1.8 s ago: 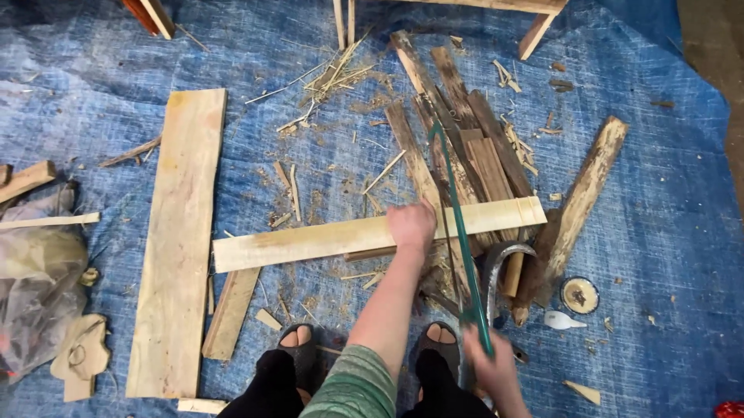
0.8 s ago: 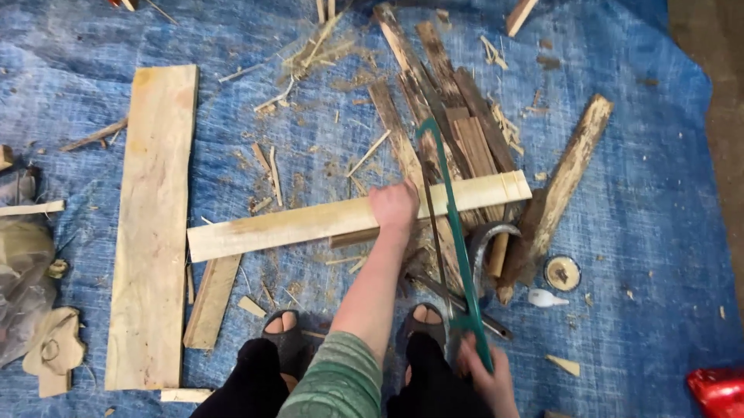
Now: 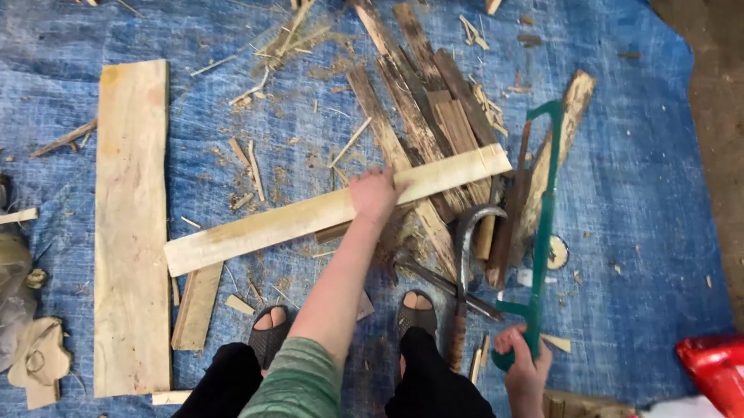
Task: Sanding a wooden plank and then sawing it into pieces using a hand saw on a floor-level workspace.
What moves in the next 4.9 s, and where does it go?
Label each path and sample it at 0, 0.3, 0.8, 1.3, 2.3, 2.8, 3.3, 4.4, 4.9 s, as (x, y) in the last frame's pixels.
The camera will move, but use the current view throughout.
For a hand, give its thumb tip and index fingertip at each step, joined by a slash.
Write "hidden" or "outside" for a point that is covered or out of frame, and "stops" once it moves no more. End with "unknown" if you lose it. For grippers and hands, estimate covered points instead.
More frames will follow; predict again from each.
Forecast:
green hacksaw: (542, 232) (507, 252) (472, 220) (465, 222) (465, 222) (461, 222) (488, 221) (440, 221) (441, 235)
curved metal sickle: (463, 276) (463, 276) (463, 276) (468, 274) (553, 313) (551, 304) stops
left hand: (413, 179)/(390, 174) (410, 182)/(380, 171) (387, 223)/(376, 172) (389, 217)/(373, 169) (389, 215)/(371, 172) (382, 211)/(367, 175) (375, 208)/(367, 171) (391, 195)/(383, 176) (386, 188)/(379, 176)
right hand: (513, 330)/(512, 339) (477, 328)/(482, 342) (448, 284)/(451, 282) (451, 343)/(464, 336) (522, 345)/(541, 344) (428, 279)/(427, 292) (500, 275)/(485, 269) (471, 325)/(480, 299) (473, 340)/(483, 314)

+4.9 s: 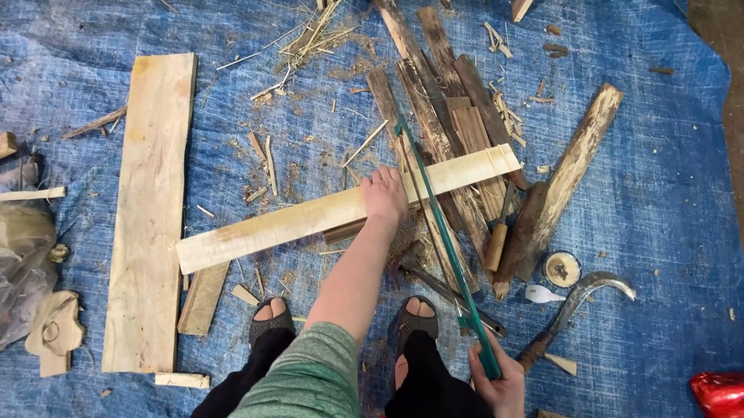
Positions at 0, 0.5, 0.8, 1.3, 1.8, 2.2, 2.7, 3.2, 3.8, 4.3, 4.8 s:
green hacksaw: (444, 244) (416, 176) (439, 247) (416, 174) (436, 244) (410, 162) (417, 167) (439, 257) (412, 149) (420, 173) (430, 225)
right hand: (472, 354)/(484, 327) (436, 271)/(444, 247) (484, 342)/(469, 319) (437, 272)/(450, 244) (463, 352)/(475, 319) (422, 246)/(428, 231) (432, 258)/(429, 257) (467, 369)/(478, 334) (426, 240)/(430, 220) (434, 264)/(441, 245) (457, 331)/(466, 303)

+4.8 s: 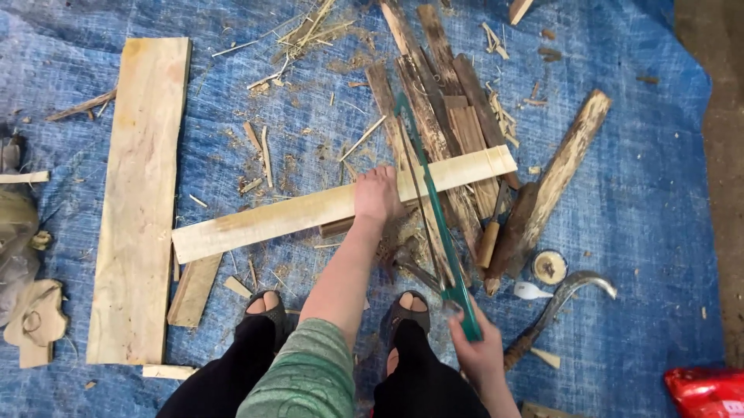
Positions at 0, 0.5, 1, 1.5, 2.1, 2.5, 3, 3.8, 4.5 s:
green hacksaw: (435, 216) (433, 220) (421, 154) (413, 128) (465, 222) (448, 225) (450, 223) (472, 214) (444, 233)
left hand: (395, 198)/(389, 181) (392, 195)/(389, 180) (391, 189)/(385, 177) (404, 203)/(389, 179) (393, 190)/(390, 175) (396, 195)/(390, 179) (398, 198)/(389, 179) (395, 167)/(386, 181) (396, 166)/(388, 191)
right hand: (453, 321)/(462, 294) (452, 324)/(461, 293) (429, 247)/(440, 237) (423, 217)/(432, 190) (482, 335)/(482, 337) (469, 330)/(470, 334) (470, 330)/(468, 327) (481, 326)/(479, 328) (464, 342)/(470, 326)

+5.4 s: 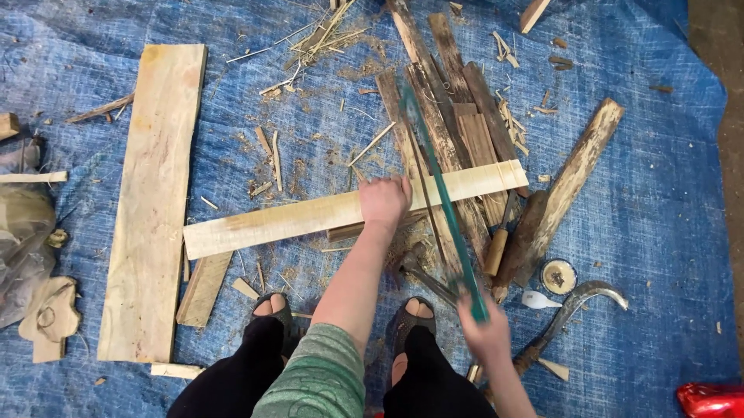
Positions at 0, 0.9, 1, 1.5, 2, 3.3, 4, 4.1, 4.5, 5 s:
green hacksaw: (441, 200) (424, 160) (437, 202) (428, 151) (465, 178) (448, 202) (454, 224) (453, 210) (451, 225) (428, 214)
left hand: (407, 175)/(398, 201) (405, 181)/(398, 190) (405, 182)/(397, 191) (402, 180)/(395, 189) (416, 189)/(407, 206) (410, 179)/(400, 200) stops
right hand: (459, 302)/(460, 290) (437, 257)/(446, 234) (450, 308)/(460, 285) (442, 240)/(444, 245) (457, 267)/(457, 270) (458, 309)/(457, 315) (465, 334)/(467, 337) (463, 318)/(465, 322) (462, 337)/(467, 330) (442, 320)/(453, 287)

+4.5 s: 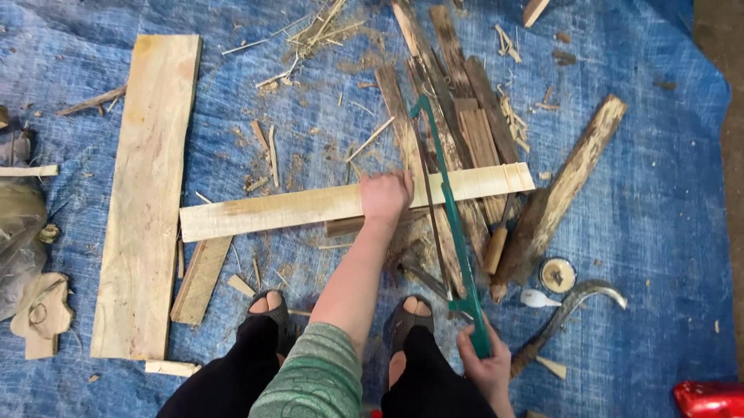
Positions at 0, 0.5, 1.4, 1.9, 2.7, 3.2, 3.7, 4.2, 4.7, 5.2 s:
green hacksaw: (451, 221) (428, 209) (448, 200) (451, 209) (448, 198) (450, 233) (451, 193) (449, 169) (444, 160) (450, 171)
right hand: (462, 334)/(466, 326) (442, 317)/(453, 284) (456, 310)/(452, 307) (459, 321)/(457, 325) (454, 306)/(455, 315) (458, 341)/(454, 333) (458, 288)/(452, 301) (450, 265)/(443, 262) (445, 253)/(442, 265) (451, 262)/(449, 274)

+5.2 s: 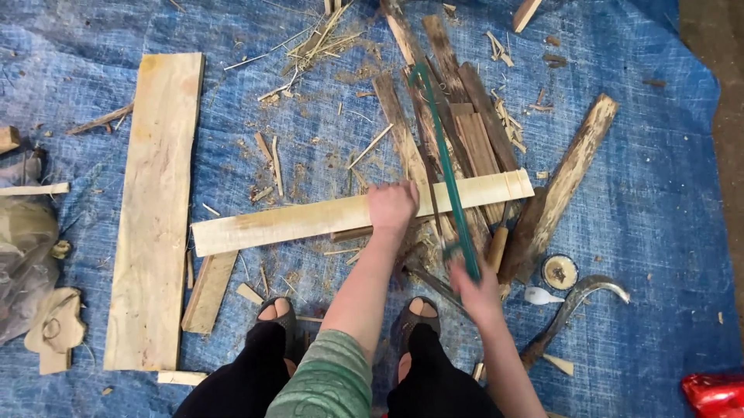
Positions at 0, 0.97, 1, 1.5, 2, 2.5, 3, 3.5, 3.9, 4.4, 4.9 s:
green hacksaw: (448, 174) (459, 232) (458, 236) (431, 185) (495, 243) (459, 229) (459, 238) (445, 232) (440, 189) (443, 182) (448, 177)
right hand: (453, 263)/(451, 274) (471, 340)/(471, 344) (470, 342)/(470, 346) (440, 276)/(446, 249) (491, 352)/(501, 327) (468, 339)/(467, 347) (470, 350)/(470, 352) (456, 342)/(466, 313) (441, 280)/(454, 260) (443, 276)/(449, 263) (446, 265)/(442, 279)

